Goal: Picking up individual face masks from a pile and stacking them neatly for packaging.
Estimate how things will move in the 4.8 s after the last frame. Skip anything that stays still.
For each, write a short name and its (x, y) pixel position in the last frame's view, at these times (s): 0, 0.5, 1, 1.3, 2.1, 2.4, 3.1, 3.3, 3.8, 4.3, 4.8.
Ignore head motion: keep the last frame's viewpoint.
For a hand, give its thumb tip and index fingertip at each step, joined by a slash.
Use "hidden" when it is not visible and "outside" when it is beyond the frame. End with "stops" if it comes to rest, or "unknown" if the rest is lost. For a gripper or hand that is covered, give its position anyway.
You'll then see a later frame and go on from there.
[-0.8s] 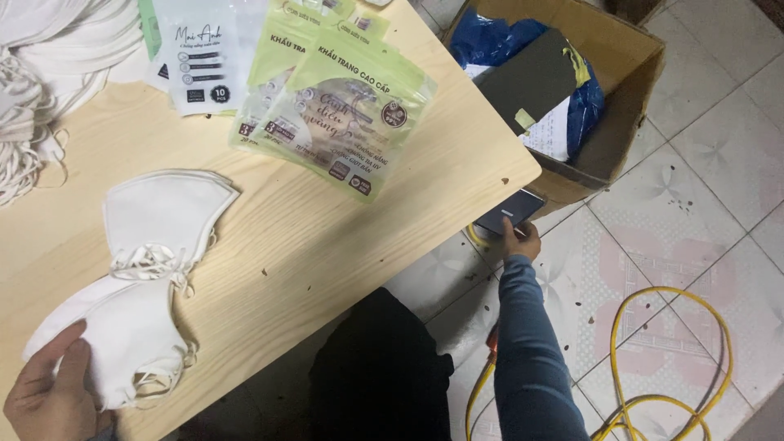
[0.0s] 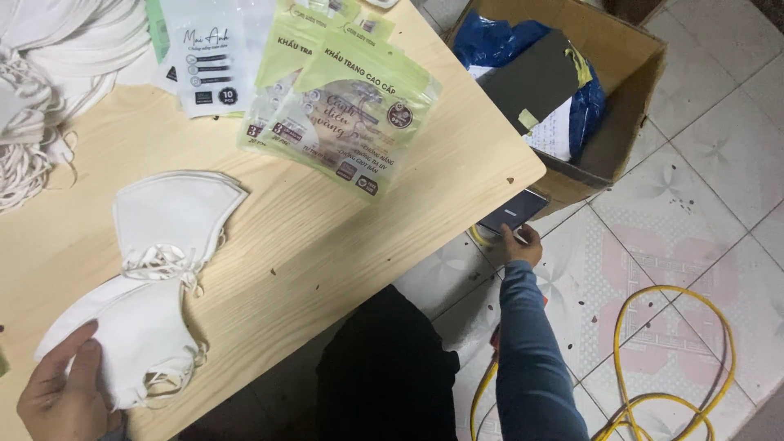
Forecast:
right hand: (504, 222)/(522, 224) (515, 193)/(544, 201) (511, 207)/(539, 212) (500, 230)/(527, 233) (517, 190)/(545, 203) (510, 201)/(536, 210) (501, 219)/(530, 218) (501, 220)/(533, 219) (509, 211)/(528, 217) (508, 212)/(527, 219) (503, 217)/(527, 215)

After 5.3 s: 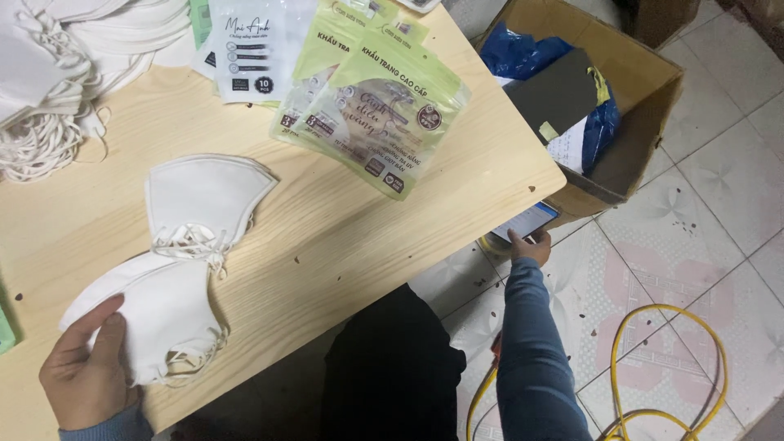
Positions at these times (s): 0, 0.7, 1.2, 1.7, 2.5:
right hand: (510, 226)/(535, 227) (523, 214)/(536, 224) (518, 220)/(535, 226) (515, 220)/(535, 227) (526, 215)/(532, 230)

